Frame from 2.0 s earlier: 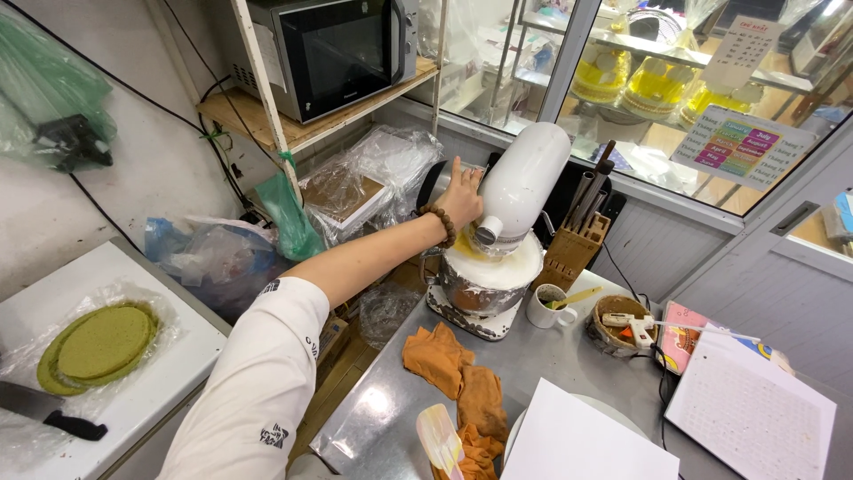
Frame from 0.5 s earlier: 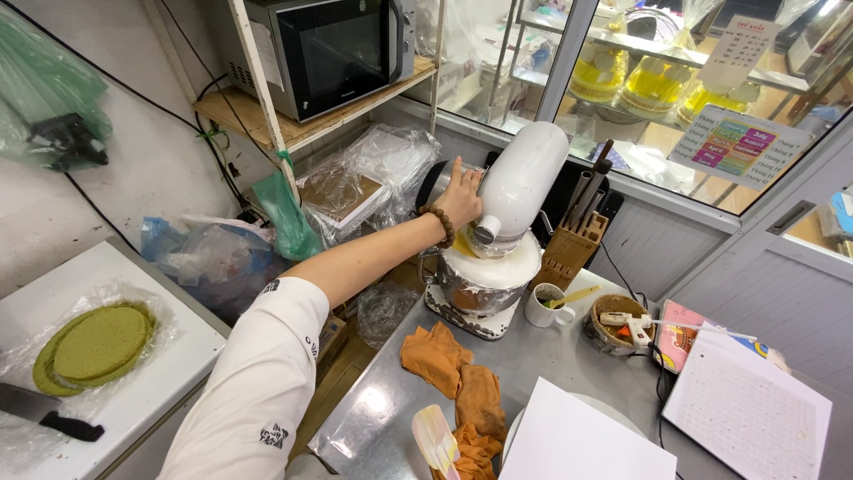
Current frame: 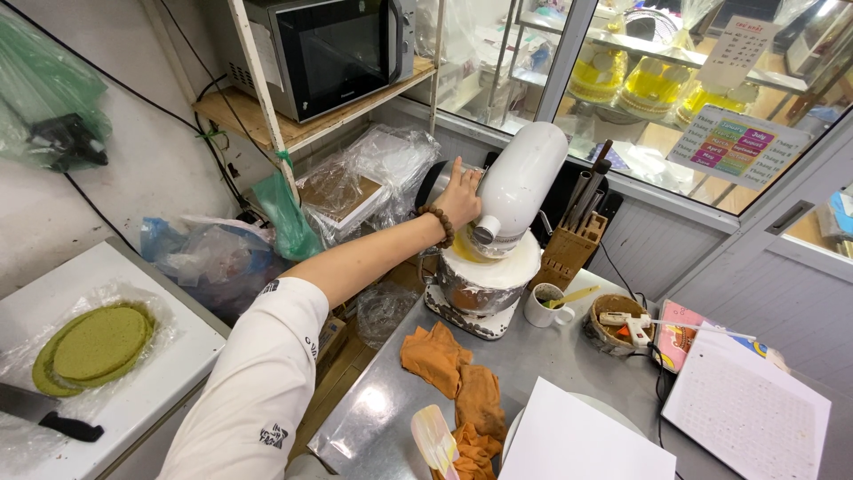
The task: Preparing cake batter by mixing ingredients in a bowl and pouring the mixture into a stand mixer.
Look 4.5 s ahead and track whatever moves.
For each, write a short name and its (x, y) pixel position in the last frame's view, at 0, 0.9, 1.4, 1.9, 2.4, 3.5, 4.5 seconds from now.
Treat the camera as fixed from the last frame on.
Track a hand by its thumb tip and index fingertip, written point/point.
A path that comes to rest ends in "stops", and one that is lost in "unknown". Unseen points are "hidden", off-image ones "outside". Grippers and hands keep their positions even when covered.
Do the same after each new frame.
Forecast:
small steel bowl of yellow batter: (439, 191) (454, 213) (452, 214) (447, 210) (443, 212) (439, 213) (416, 230)
pink silicone spatula: hidden (455, 268) (448, 258) (466, 255) (485, 276) (533, 311) (518, 351)
left hand: (467, 204)/(461, 198) (444, 213)/(442, 207) (433, 236)/(442, 208) (432, 238)/(437, 201) (428, 243)/(432, 203) (432, 248)/(431, 202) (421, 256)/(394, 232)

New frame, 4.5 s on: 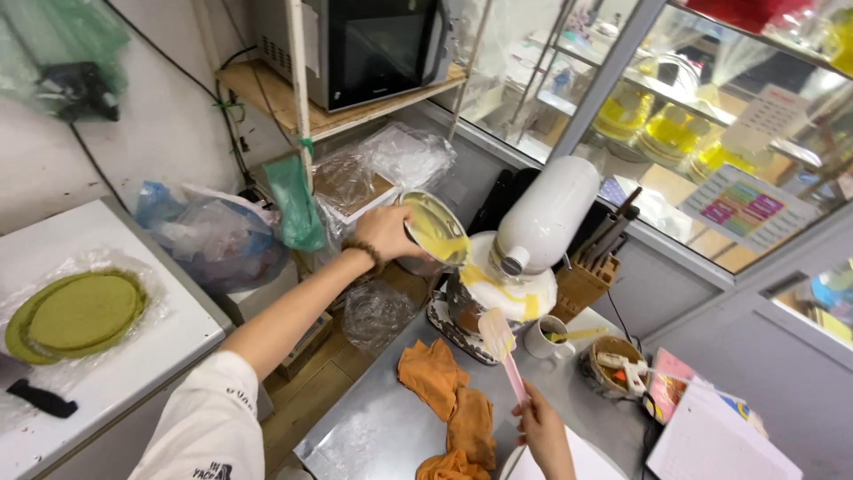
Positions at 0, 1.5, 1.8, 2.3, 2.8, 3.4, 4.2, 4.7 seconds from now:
small steel bowl of yellow batter: (429, 232) (363, 372) (377, 383) (400, 396) (414, 372) (427, 350) (424, 312) (397, 329)
pink silicone spatula: (509, 364) (466, 340) (521, 380) (517, 374) (505, 369) (489, 363) (467, 343) (504, 321)
left hand: (431, 258)/(406, 230) (353, 424)/(321, 390) (360, 433)/(333, 399) (379, 444)/(352, 408) (390, 413)/(367, 383) (411, 388)/(401, 352) (418, 349)/(397, 330) (389, 369)/(364, 345)
right hand: (524, 404)/(520, 382) (485, 376)/(480, 356) (530, 425)/(528, 407) (529, 420)/(533, 399) unknown

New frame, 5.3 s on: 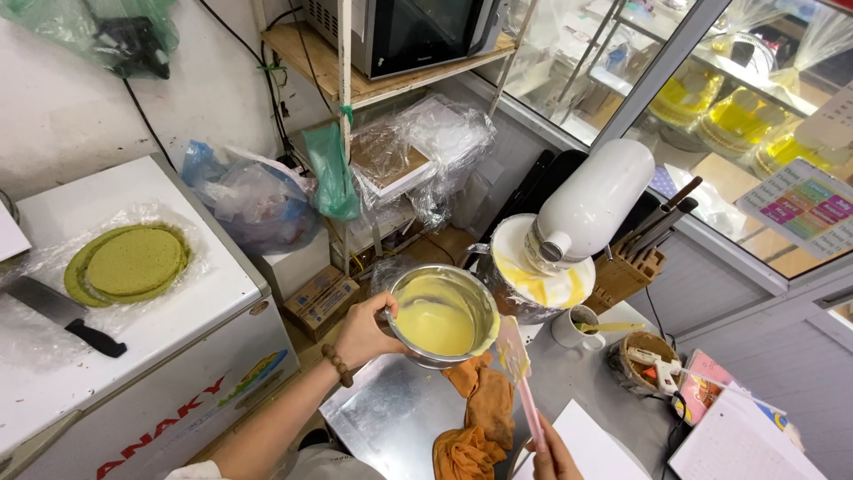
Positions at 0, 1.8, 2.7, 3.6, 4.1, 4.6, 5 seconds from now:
small steel bowl of yellow batter: (441, 316) (433, 314) (455, 331) (467, 388) (463, 382) (469, 379) (476, 359)
pink silicone spatula: (522, 383) hidden (499, 343) (473, 386) (471, 409) (455, 409) (507, 349)
left hand: (416, 349)/(390, 320) (407, 356)/(385, 319) (422, 366)/(408, 329) (409, 413)/(407, 365) (417, 415)/(412, 366) (424, 416)/(416, 368) (451, 409)/(423, 372)

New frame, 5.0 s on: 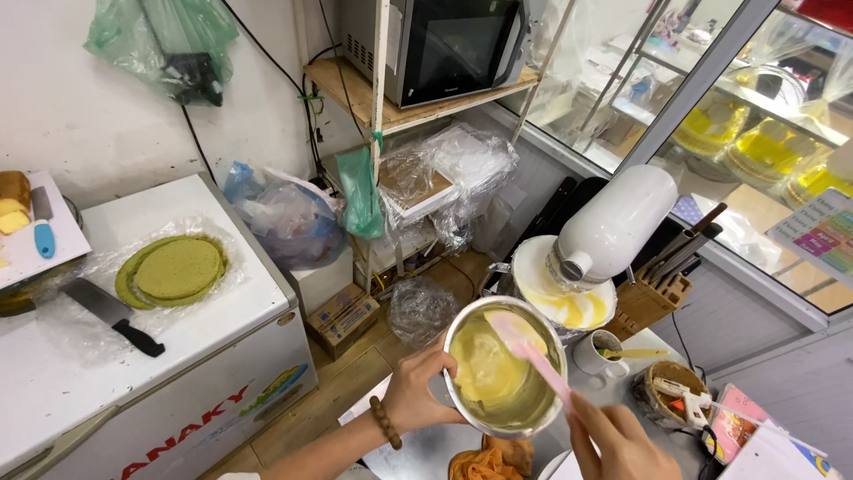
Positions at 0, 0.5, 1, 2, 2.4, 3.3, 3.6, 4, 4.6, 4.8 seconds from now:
small steel bowl of yellow batter: (505, 367) (501, 359) (494, 350) (509, 354) (505, 344) (496, 339) (489, 332) (482, 322) stops
pink silicone spatula: (536, 359) (508, 358) (528, 343) (514, 360) (506, 353) (539, 334) (521, 363) (472, 377) (565, 308) (561, 310)
left hand: (479, 415)/(453, 377) (481, 414)/(452, 377) (481, 401)/(447, 380) (470, 392)/(451, 370) (465, 387)/(447, 361) (460, 388)/(444, 360) (461, 370)/(444, 364) (465, 363)/(445, 351) (475, 352)/(455, 325) (468, 353)/(449, 329)
right hand: (566, 416)/(570, 392) (543, 406)/(547, 394) (546, 391)/(550, 377) (545, 417)/(528, 378) (532, 410)/(522, 376) (564, 391)/(558, 359) (543, 398)/(538, 377) (496, 407)/(482, 397) (584, 341)/(583, 327) (576, 344)/(577, 329)

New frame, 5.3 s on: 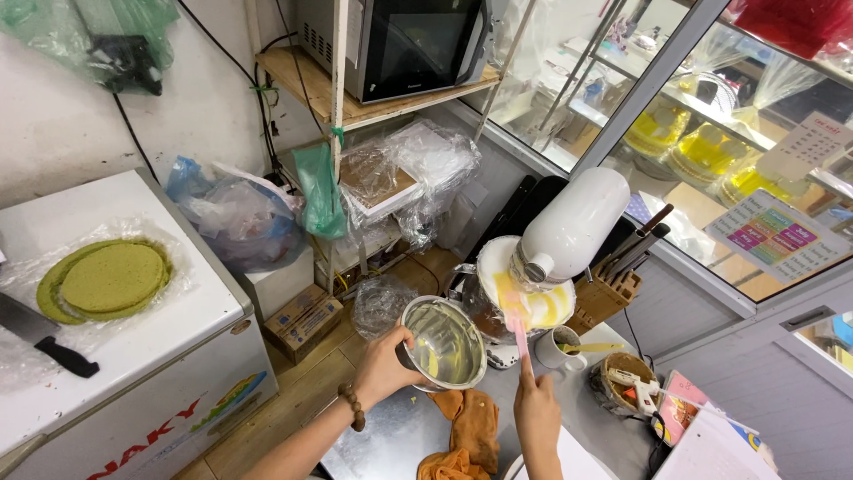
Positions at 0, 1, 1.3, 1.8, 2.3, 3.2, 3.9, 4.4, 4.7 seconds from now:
small steel bowl of yellow batter: (441, 343) (423, 350) (424, 347) (462, 386) (469, 358) (412, 338) (444, 361) (449, 362) (454, 348)
pink silicone spatula: (518, 327) (537, 342) (544, 389) (485, 352) (463, 414) (516, 327) (495, 368) (499, 387) (472, 415)
left hand: (429, 379)/(409, 351) (414, 388)/(389, 360) (413, 384)/(391, 358) (442, 407)/(435, 375) (449, 384)/(438, 374) (397, 377)/(377, 360) (425, 392)/(413, 369) (425, 394)/(425, 371) (432, 385)/(424, 372)
right hand: (526, 381)/(528, 356) (540, 380)/(538, 378) (557, 427)/(555, 422) (532, 391)/(506, 353) (481, 438)/(477, 419) (526, 383)/(522, 349) (545, 413)/(523, 375) (538, 428)/(521, 389) (506, 444)/(496, 431)

